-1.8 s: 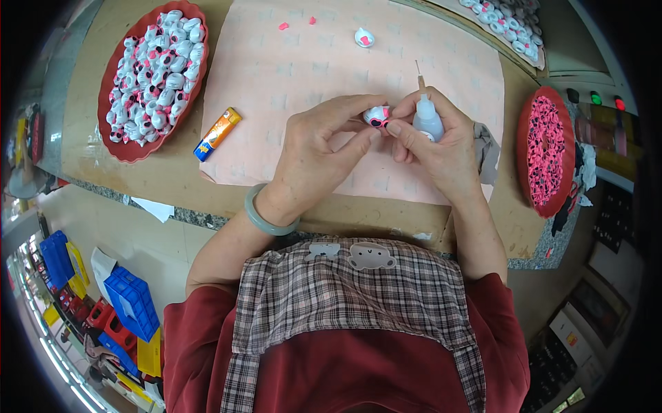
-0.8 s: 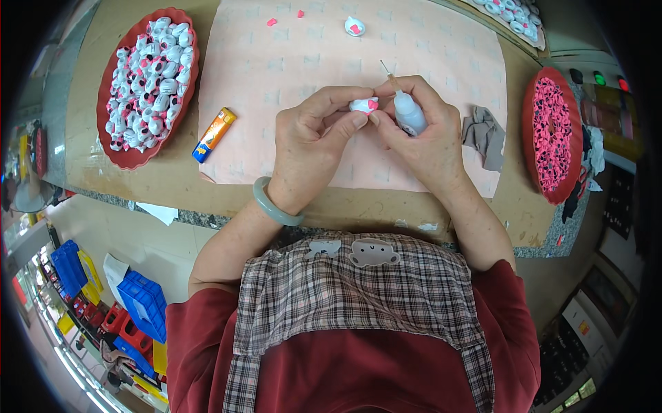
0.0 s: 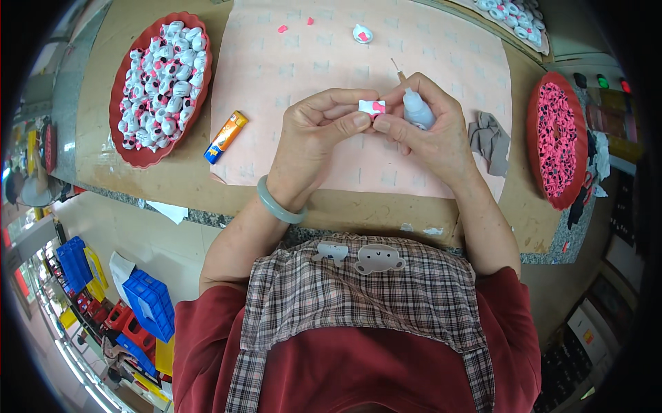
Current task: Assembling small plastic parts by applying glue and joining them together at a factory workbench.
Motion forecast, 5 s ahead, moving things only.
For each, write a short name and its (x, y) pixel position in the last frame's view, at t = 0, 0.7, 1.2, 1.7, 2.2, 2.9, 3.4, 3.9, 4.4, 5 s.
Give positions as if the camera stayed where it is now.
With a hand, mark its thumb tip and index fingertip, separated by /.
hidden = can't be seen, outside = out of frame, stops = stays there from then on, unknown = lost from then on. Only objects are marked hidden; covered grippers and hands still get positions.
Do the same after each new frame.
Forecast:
glue bottle with needle tip: (417, 108) (417, 105) (419, 98) (427, 93) (423, 100) (416, 105) (424, 105) (419, 104) (412, 111) (403, 117)
white plastic cat head with pink bow: (371, 107) (370, 106) (372, 99) (335, 66) hidden hidden hidden hidden hidden hidden
left hand: (368, 117)/(374, 96) (364, 112)/(375, 95) (364, 106)/(374, 88) (331, 73)/(337, 56) (197, 53)/(196, 24) (307, 24)/(311, 20) (294, 14)/(297, 12) (107, 128)/(107, 129) (143, 6)/outside outside
right hand: (378, 119)/(395, 113) (378, 112)/(387, 107) (381, 102)/(387, 100) (397, 96)/(400, 95) (391, 102)/(392, 101) (384, 108)/(385, 106) (388, 101)/(393, 101) (386, 107)/(389, 105) (381, 117)/(385, 113) (375, 120)/(378, 116)

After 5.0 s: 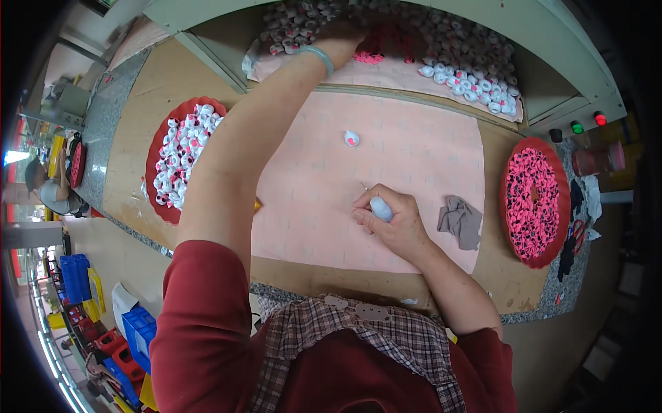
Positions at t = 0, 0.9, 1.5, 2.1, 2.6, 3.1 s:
glue bottle with needle tip: (381, 209) (407, 192) (430, 190) (435, 220) (426, 224) (425, 223)
white plastic cat head with pink bow: (352, 137) (347, 165) (351, 209) stops
left hand: (349, 38)/(363, 29) (351, 171)/(353, 166) (344, 219)/(356, 198) (343, 218)/(353, 196) stops
right hand: (358, 212)/(360, 208) (403, 186)/(395, 174) (428, 193)/(436, 162) (441, 225)/(454, 174) (428, 227)/(447, 182) (426, 225)/(443, 184)

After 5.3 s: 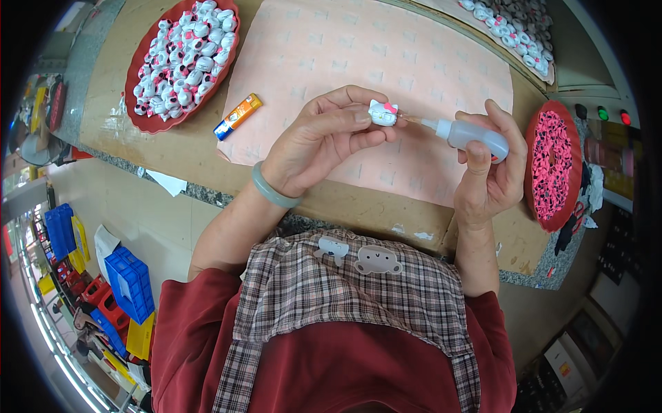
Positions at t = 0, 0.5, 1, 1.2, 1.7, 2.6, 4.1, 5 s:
glue bottle with needle tip: (473, 137) (473, 139) (476, 128) (477, 124) (472, 60) outside (463, 28) (412, 109)
white plastic cat head with pink bow: (383, 114) (378, 105) (382, 105) (379, 97) (373, 99) (376, 107) (356, 85) (351, 73)
tiny pink sunglasses: hidden hidden hidden hidden hidden hidden (423, 31) (370, 98)
left hand: (365, 113)/(386, 100) (360, 107)/(380, 91) (364, 105)/(383, 90) (364, 98)/(381, 83) (359, 101)/(374, 88) (363, 110)/(379, 96) (345, 93)/(358, 75) (337, 81)/(352, 63)

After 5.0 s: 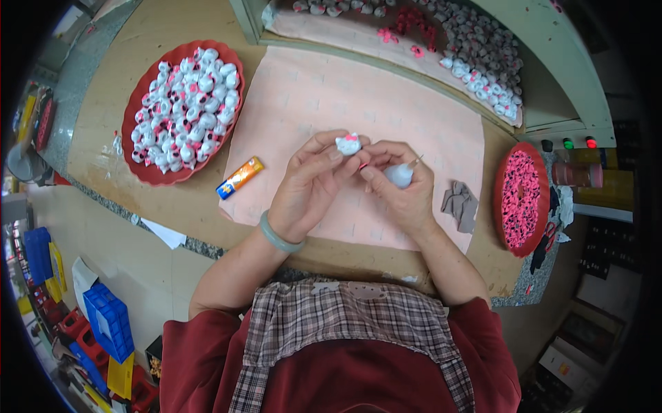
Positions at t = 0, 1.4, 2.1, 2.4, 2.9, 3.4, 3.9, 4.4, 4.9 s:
glue bottle with needle tip: (399, 174) (414, 172) (406, 179) (399, 181) (394, 171) (404, 161) (397, 167) (413, 161) (420, 173)
white plastic cat head with pink bow: (349, 145) (370, 167) (367, 168) (363, 165) (359, 159) (361, 154) (361, 156) (372, 163) (373, 169)
tiny pink sunglasses: (363, 166) (372, 174) hidden hidden hidden (364, 162) (367, 164) (370, 167) (376, 174)
left hand: (337, 152)/(349, 134) (366, 177)/(371, 155) (366, 176)/(368, 158) (360, 172)/(364, 157) (357, 164)/(359, 151) (357, 160)/(360, 144) (356, 160)/(362, 149) (357, 160)/(369, 150) (359, 164)/(374, 155)
right hand: (364, 173)/(365, 150) (379, 178)/(386, 171) (372, 176)/(383, 163) (368, 174)/(377, 167) (363, 168)/(374, 160) (368, 162)/(376, 159) (364, 163)/(377, 161) (381, 162)/(384, 163) (382, 165)/(391, 168)

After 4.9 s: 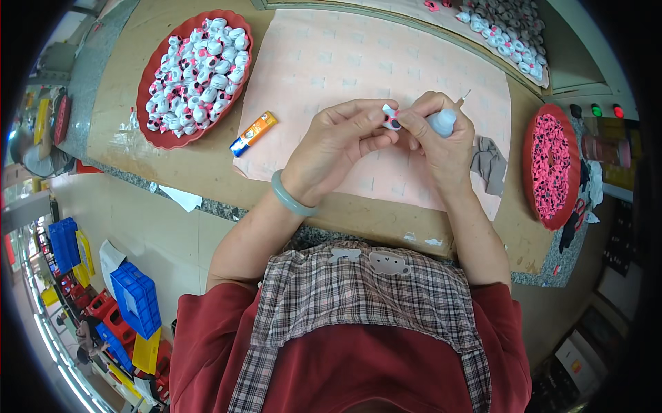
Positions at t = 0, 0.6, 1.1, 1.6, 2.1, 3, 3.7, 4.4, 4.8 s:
glue bottle with needle tip: (442, 122) (455, 132) (447, 135) (438, 137) (460, 120) (500, 139) (493, 142) (486, 141) (486, 146)
white plastic cat head with pink bow: hidden hidden hidden hidden (408, 64) (407, 113) (405, 116) (408, 121) (407, 122)
left hand: (375, 112)/(392, 105) (188, 65)/(183, 47) outside outside (413, 75)/(416, 54) (396, 119)/(406, 95) (397, 123)/(406, 100) (401, 127)/(410, 106) (393, 126)/(407, 106)
right hand: (400, 113)/(411, 118) (423, 126)/(431, 130) (416, 131)/(421, 131) (411, 135)/(416, 131) (461, 117)/(455, 95) (505, 140)/(520, 107) (499, 146)/(507, 109) (488, 143)/(497, 111) (490, 150)/(500, 115)

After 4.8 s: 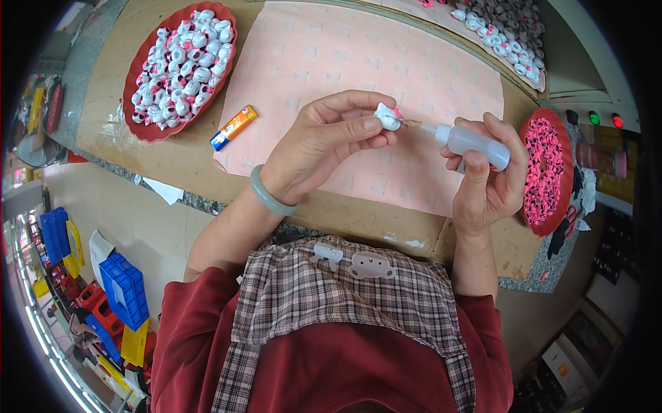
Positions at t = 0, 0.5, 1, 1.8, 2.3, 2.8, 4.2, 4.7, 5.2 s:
glue bottle with needle tip: (473, 146) (474, 147) (476, 149) (474, 146) (479, 125) (457, 47) (443, 97) (429, 109) (419, 126)
white plastic cat head with pink bow: (389, 117) (389, 117) (387, 118) (383, 112) (378, 100) (365, 100) (367, 94) (372, 101) (370, 103)
tiny pink sunglasses: hidden hidden hidden hidden hidden hidden (393, 102) (376, 108) (374, 109)
left hand: (373, 121)/(390, 101) (370, 116)/(391, 100) (368, 117)/(390, 100) (364, 114)/(386, 93) (359, 105)/(378, 85) (350, 102)/(369, 85) (362, 101)/(370, 82) (368, 112)/(373, 89) (369, 114)/(373, 92)

